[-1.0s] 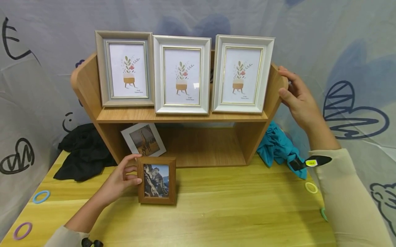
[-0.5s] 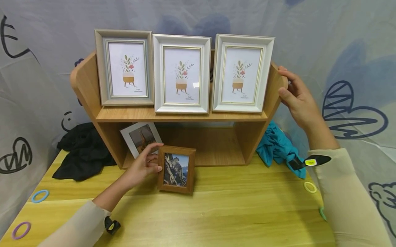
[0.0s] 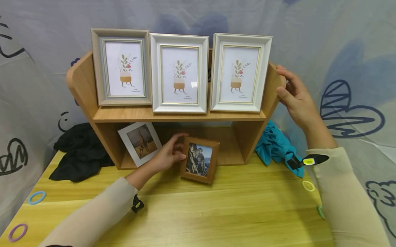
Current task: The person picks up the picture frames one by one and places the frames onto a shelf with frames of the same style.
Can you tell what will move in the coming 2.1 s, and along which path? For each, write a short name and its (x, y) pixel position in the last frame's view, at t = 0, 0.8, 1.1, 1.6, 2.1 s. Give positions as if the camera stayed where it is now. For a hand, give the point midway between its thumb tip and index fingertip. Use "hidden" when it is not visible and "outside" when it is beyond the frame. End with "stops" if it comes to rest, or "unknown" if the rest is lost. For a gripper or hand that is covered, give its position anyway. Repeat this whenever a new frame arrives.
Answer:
small brown wooden picture frame: (200, 161) (220, 144) (223, 142) (223, 140) hidden
left hand: (186, 144) (205, 129) (207, 127) (209, 126) unknown

